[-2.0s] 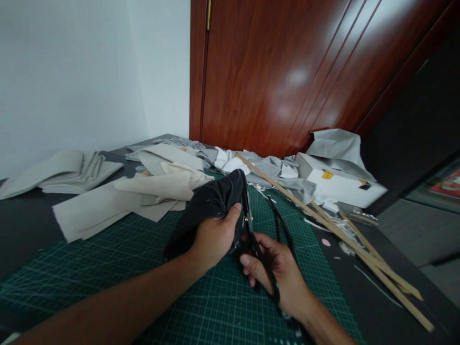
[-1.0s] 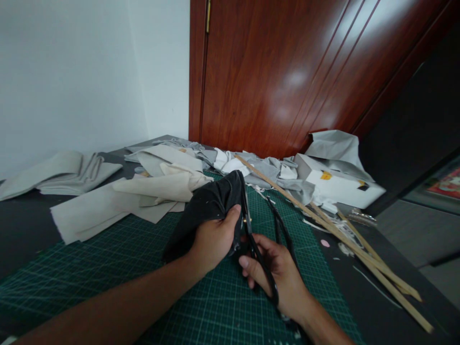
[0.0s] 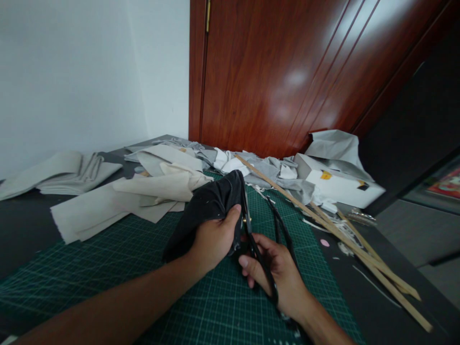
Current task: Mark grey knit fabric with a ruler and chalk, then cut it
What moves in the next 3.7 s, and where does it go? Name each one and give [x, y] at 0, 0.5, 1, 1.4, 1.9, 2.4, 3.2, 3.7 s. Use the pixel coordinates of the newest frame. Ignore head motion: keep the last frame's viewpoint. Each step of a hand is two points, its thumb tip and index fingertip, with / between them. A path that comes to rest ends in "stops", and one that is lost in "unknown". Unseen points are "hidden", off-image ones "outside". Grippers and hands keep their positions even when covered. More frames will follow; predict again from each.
dark grey knit fabric: [213, 202] [214, 202] [216, 200] [222, 203] [208, 185] [210, 194] [194, 166] [192, 165]
black tailor's scissors: [254, 242] [254, 243] [255, 243] [256, 247] [252, 249] [247, 251] [245, 250] [242, 253]
left hand: [239, 207]/[238, 224] [239, 207]/[240, 224] [242, 207]/[241, 216] [228, 182]/[235, 187] [229, 196]/[221, 185] [213, 178]/[210, 176] [222, 168]/[209, 161] [221, 170]/[210, 157]
right hand: [236, 260]/[235, 247] [235, 261]/[236, 248] [238, 259]/[238, 248] [239, 264]/[239, 251] [235, 272]/[237, 253] [233, 273]/[232, 254] [230, 279]/[231, 255] [222, 296]/[227, 259]

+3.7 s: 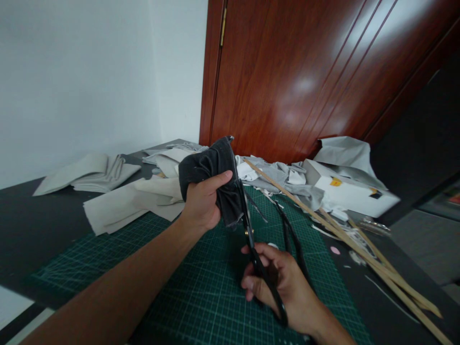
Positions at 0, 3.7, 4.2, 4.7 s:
dark grey knit fabric: [212, 168] [224, 181] [233, 194] [235, 196]
black tailor's scissors: [254, 252] [268, 252] [270, 245] [271, 241]
left hand: [238, 173]/[227, 161] [251, 197]/[241, 189] [262, 208]/[255, 206] [266, 213]/[261, 219]
right hand: [237, 290]/[239, 257] [274, 294]/[257, 268] [264, 274]/[255, 253] [266, 265]/[255, 248]

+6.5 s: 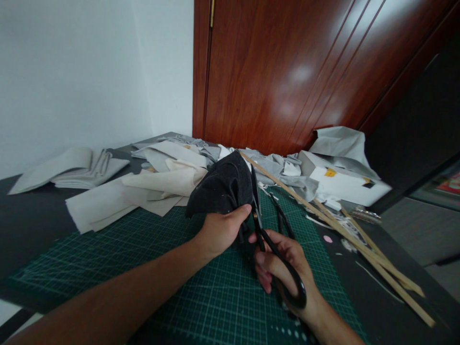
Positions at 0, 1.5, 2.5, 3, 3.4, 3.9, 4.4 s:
left hand: [252, 207]/[251, 211] [253, 205]/[251, 208] [247, 182]/[242, 181] [243, 180]/[243, 184] [243, 181]/[240, 181] unknown
right hand: [253, 256]/[253, 245] [249, 248]/[252, 245] [249, 247]/[251, 246] [243, 257]/[248, 249] [242, 265]/[247, 250] stops

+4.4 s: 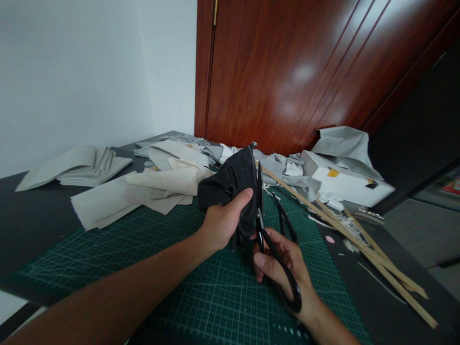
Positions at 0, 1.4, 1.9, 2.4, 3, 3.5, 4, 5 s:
dark grey knit fabric: [231, 185] [233, 185] [233, 185] [233, 185] [235, 187] [230, 195] [225, 201] [220, 184]
black tailor's scissors: [264, 235] [265, 235] [266, 235] [266, 235] [268, 234] [265, 235] [262, 239] [255, 244]
left hand: [254, 191]/[253, 203] [256, 194]/[254, 203] [257, 194]/[256, 206] [255, 195]/[254, 204] [251, 191]/[247, 190] [242, 178]/[241, 180] [239, 185]/[237, 185] [240, 169]/[232, 169]
right hand: [249, 262]/[249, 244] [250, 253]/[250, 244] [249, 253]/[251, 245] [253, 248]/[252, 247] [259, 248]/[256, 246] [256, 250]/[254, 247] [251, 254]/[250, 251] [250, 272]/[245, 257]

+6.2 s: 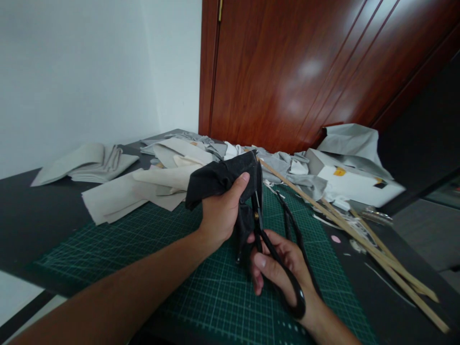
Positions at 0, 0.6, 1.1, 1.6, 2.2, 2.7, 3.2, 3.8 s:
dark grey knit fabric: [226, 178] [226, 179] [224, 179] [225, 179] [225, 179] [226, 180] [229, 187] [230, 197]
left hand: [251, 173]/[243, 175] [250, 173]/[242, 175] [250, 175]/[242, 174] [248, 176]/[241, 171] [248, 176]/[240, 172] [248, 177]/[242, 175] [235, 160]/[235, 165] [241, 174]/[241, 174]
right hand: [252, 259]/[250, 248] [253, 260]/[250, 246] [251, 258]/[250, 246] [254, 252]/[252, 245] [254, 249]/[253, 247] [253, 248]/[253, 246] [252, 245]/[253, 244] [240, 263]/[247, 252]

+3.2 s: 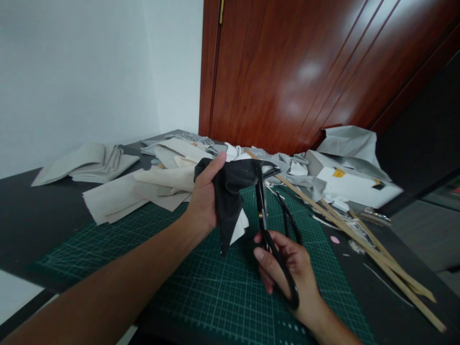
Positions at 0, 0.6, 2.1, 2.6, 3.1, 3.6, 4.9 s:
dark grey knit fabric: [230, 188] [231, 197] [231, 170] [233, 171] [233, 171] [233, 171] [230, 193]
black tailor's scissors: [266, 235] [259, 242] [262, 238] [263, 237] [263, 237] [264, 237] [260, 241]
left hand: [236, 161]/[237, 166] [242, 175]/[242, 175] [250, 173]/[238, 164] [252, 175]/[245, 176] [253, 176]/[247, 178] [253, 176]/[246, 172] [232, 181]/[239, 168]
right hand: [253, 245]/[254, 245] [241, 263]/[247, 253] [247, 266]/[252, 248] [246, 266]/[252, 247] [247, 259]/[250, 248] [247, 258]/[252, 248] [248, 260]/[250, 254]

